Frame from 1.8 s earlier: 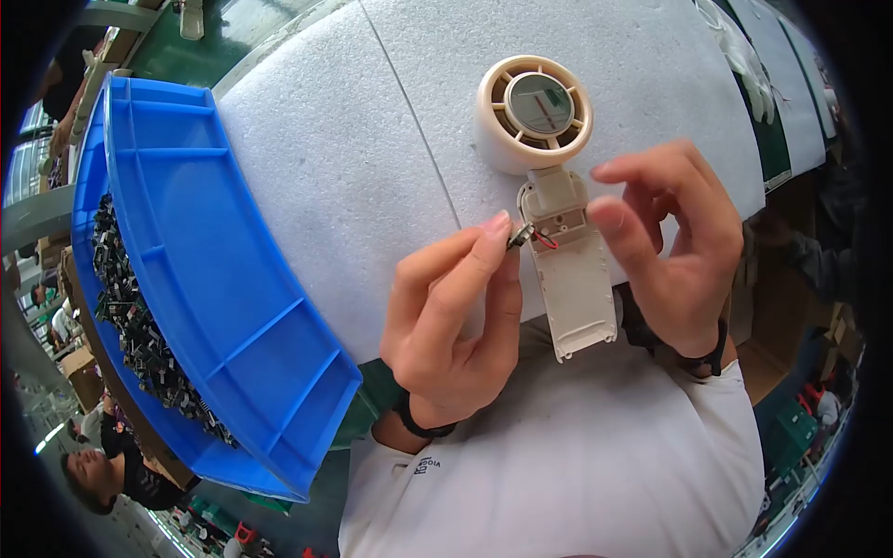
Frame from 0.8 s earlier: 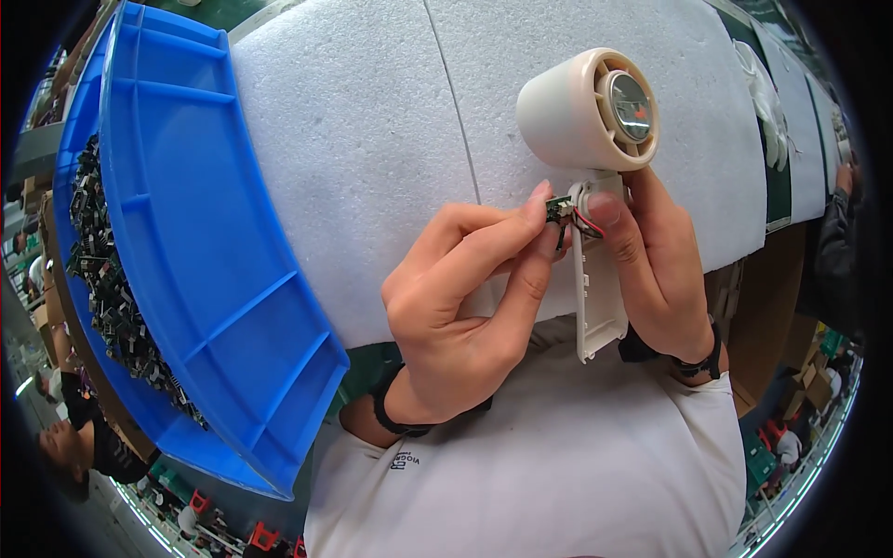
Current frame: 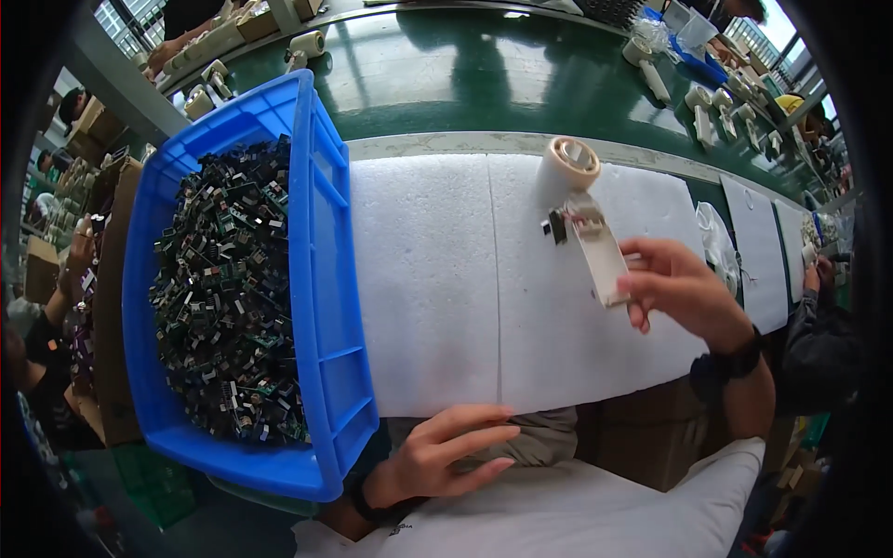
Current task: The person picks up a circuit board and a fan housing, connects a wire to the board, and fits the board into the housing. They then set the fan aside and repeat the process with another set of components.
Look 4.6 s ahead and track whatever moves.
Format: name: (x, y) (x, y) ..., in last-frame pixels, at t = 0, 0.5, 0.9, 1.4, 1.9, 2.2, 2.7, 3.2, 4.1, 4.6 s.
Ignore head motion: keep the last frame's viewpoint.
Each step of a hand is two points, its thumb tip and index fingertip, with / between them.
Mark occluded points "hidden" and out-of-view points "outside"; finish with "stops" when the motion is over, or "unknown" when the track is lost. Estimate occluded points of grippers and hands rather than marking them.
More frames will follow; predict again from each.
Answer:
cream handheld fan housing: (583, 212) (552, 52) stops
small green circuit board: (555, 226) (529, 61) (529, 61) (529, 61) (529, 61) (529, 61) (529, 61) hidden hidden hidden
cream handheld fan housing: hidden hidden (632, 59) (616, 58) (599, 76) (619, 216) (629, 301) (604, 320) (607, 309) (605, 310)
bunch of green circuit boards: hidden hidden hidden hidden hidden (199, 325) (503, 276) (459, 259) stops
small green circuit board: hidden hidden hidden hidden hidden hidden hidden (539, 257) (536, 329) (550, 320)
left hand: (507, 459)/(512, 428) (261, 523)/(234, 485) (207, 354)/(170, 265) (185, 339)/(180, 290) (156, 362)/(143, 302) (197, 369)/(179, 292) (505, 310)/(514, 262) (514, 302)/(517, 256) (523, 348)/(552, 324) (548, 334)/(545, 298)
right hand: (620, 277)/(599, 262) (577, 77)/(581, 63) (636, 85)/(646, 71) (603, 74)/(624, 66) (616, 71)/(594, 84) (661, 212)/(619, 232) (662, 309)/(618, 320) (604, 375)/(613, 363) (581, 345)/(585, 326) (583, 345)/(583, 333)

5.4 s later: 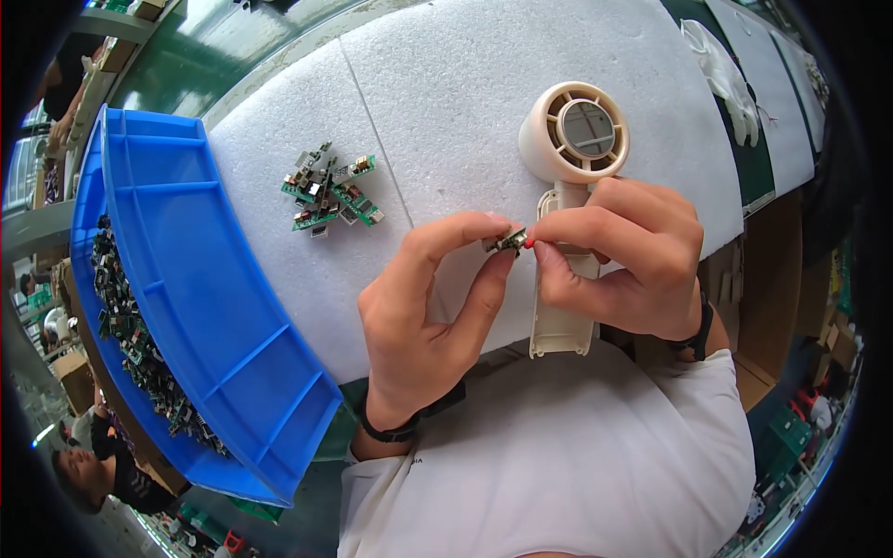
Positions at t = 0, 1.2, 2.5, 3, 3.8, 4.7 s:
cream handheld fan housing: (569, 202) (571, 227) (563, 226) stops
small green circuit board: (508, 241) (524, 272) (517, 255) (514, 244) (518, 251) (522, 263)
left hand: (493, 262)/(496, 215) (496, 292)/(514, 258) (496, 280)/(503, 237) (495, 272)/(504, 228) (494, 270)/(505, 228) (496, 278)/(510, 249)
right hand: (553, 241)/(545, 231) (554, 277)/(553, 260) (571, 300)/(570, 281) (531, 305)/(519, 297) (553, 278)/(539, 269) (553, 258)/(555, 217)

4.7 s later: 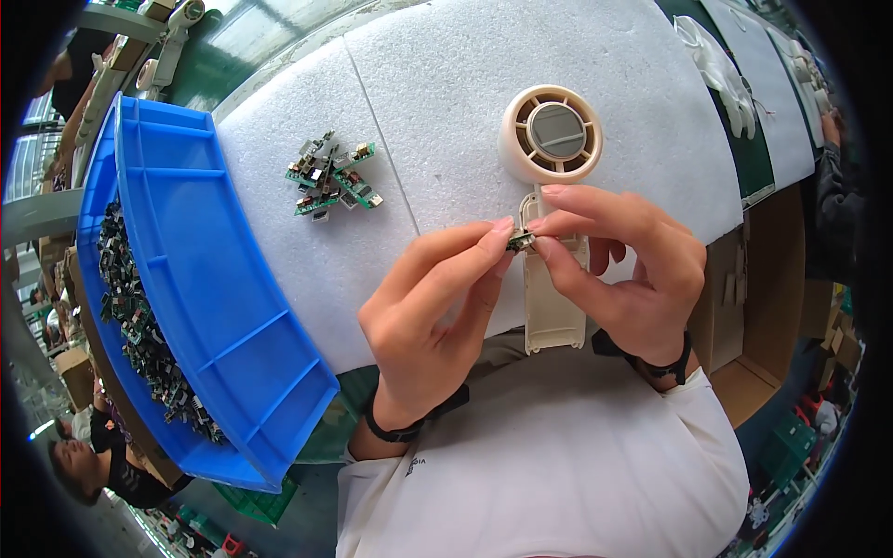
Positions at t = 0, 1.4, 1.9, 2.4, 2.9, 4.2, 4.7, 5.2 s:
cream handheld fan housing: (554, 205) (567, 211) (580, 204) (600, 202) outside hidden hidden hidden
small green circuit board: (519, 241) (521, 236) (539, 237) (565, 239) outside hidden hidden hidden
cream handheld fan housing: hidden hidden hidden outside outside (544, 188) (583, 199) (575, 209)
left hand: (495, 262)/(507, 229) (506, 265)/(505, 223) (510, 259)/(506, 215) (355, 234)/(330, 197) (363, 240)/(352, 209) (526, 336)/(550, 321) (548, 349)/(582, 333) (502, 309)/(510, 277)
right hand: (551, 241)/(550, 194) (566, 233)/(586, 178) (580, 214)/(595, 159) (629, 242)/(609, 201) outside (561, 240)/(546, 220) (596, 252)/(554, 236) (543, 242)/(535, 220)

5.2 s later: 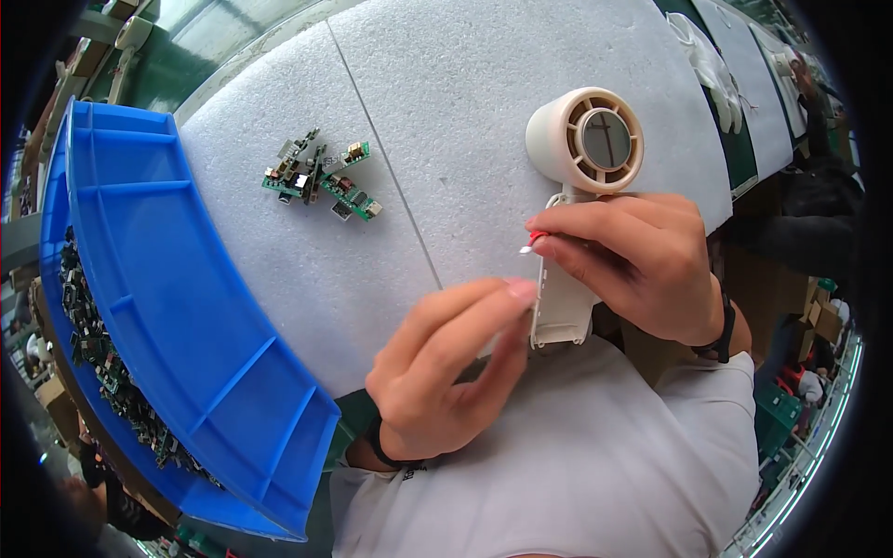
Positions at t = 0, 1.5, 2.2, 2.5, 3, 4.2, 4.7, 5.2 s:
cream handheld fan housing: (575, 209) (579, 240) (571, 247) (568, 255) (567, 259) (559, 261) (554, 250) (531, 256)
left hand: (512, 321)/(529, 292) (508, 307)/(525, 269) (511, 322)/(528, 275) (504, 322)/(524, 272) (498, 319)/(522, 270) (508, 301)/(525, 281) (506, 296)/(522, 278) (500, 301)/(514, 271)
right hand: (551, 248)/(546, 226) (565, 285)/(565, 271) (559, 296)/(565, 272) (580, 299)/(575, 274) (595, 306)/(590, 295) (561, 295)/(549, 269) (551, 285)/(543, 269) (535, 285)/(533, 267)

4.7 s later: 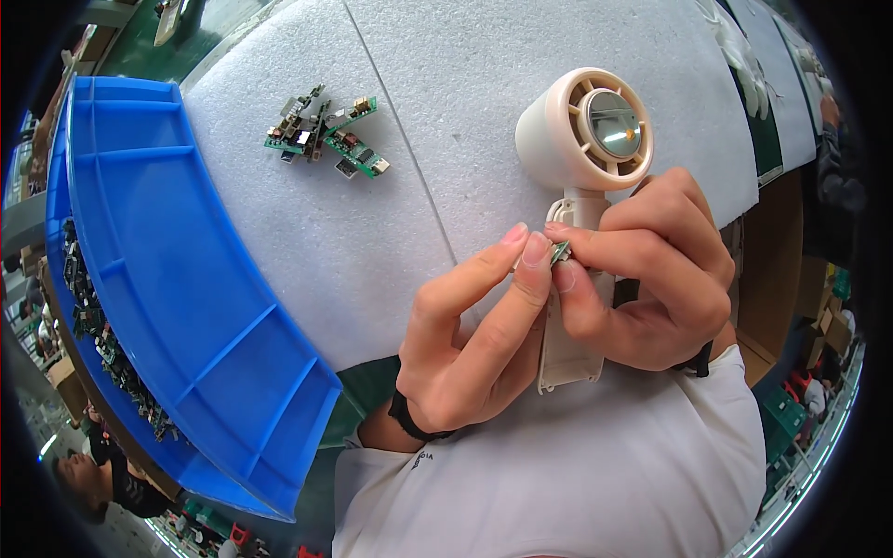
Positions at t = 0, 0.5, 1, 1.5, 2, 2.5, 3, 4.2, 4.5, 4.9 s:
cream handheld fan housing: (580, 212) (558, 217) (557, 230) (508, 241) outside outside outside hidden hidden hidden
small green circuit board: (558, 252) (550, 246) (525, 232) (491, 249) outside hidden hidden hidden hidden hidden
cream handheld fan housing: hidden hidden hidden hidden hidden outside outside (593, 174) (609, 185) (606, 183)
small green circuit board: hidden hidden hidden (371, 154) (371, 154) (392, 169) (402, 171) hidden hidden hidden
left hand: (523, 269)/(542, 248) (518, 274)/(534, 240) (493, 263)/(501, 219) (440, 229)/(409, 182) (435, 212)/(396, 174) (422, 216)/(404, 193) (422, 212)/(408, 188) (583, 358)/(618, 332) (582, 351)/(615, 335) (585, 351)/(616, 334)
right hand: (572, 258)/(565, 239) (556, 257)/(555, 237) (566, 231)/(552, 204) (593, 180)/(527, 103) outside unknown

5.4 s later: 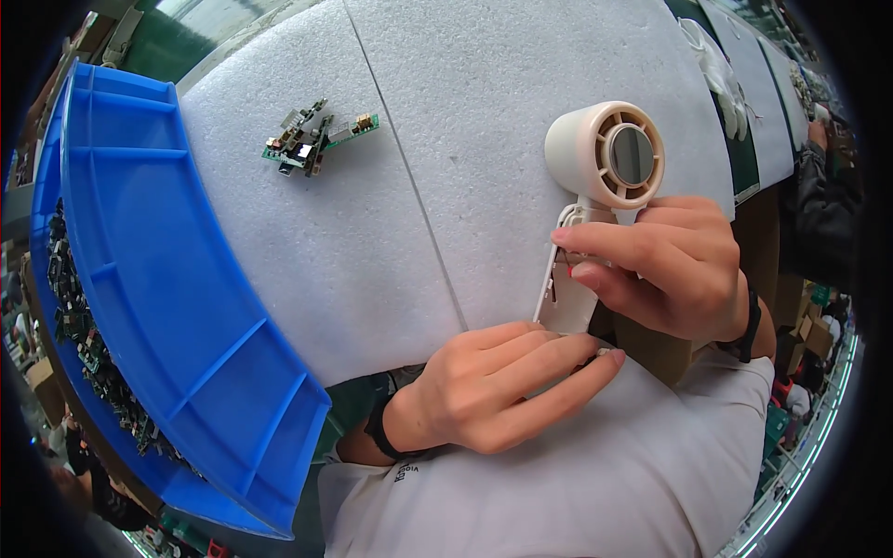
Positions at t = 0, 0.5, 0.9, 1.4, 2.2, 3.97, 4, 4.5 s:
cream handheld fan housing: (589, 216) (584, 209) (586, 222) (584, 230) (570, 233) stops
small green circuit board: hidden (513, 265) (528, 258) (542, 287) (533, 272) (557, 281) stops
left hand: (564, 372)/(607, 356) (503, 300)/(518, 245) (487, 283)/(500, 234) (507, 315)/(527, 267) (501, 300)/(519, 256) (510, 291)/(544, 269) (510, 290)/(543, 268) (503, 289)/(537, 274)
right hand: (590, 259)/(576, 237) (573, 250)/(555, 234) (571, 267)/(557, 252) (571, 292)/(569, 272) (575, 315)/(591, 293) (569, 285)/(595, 233) (568, 286)/(596, 227) (555, 287)/(599, 235)

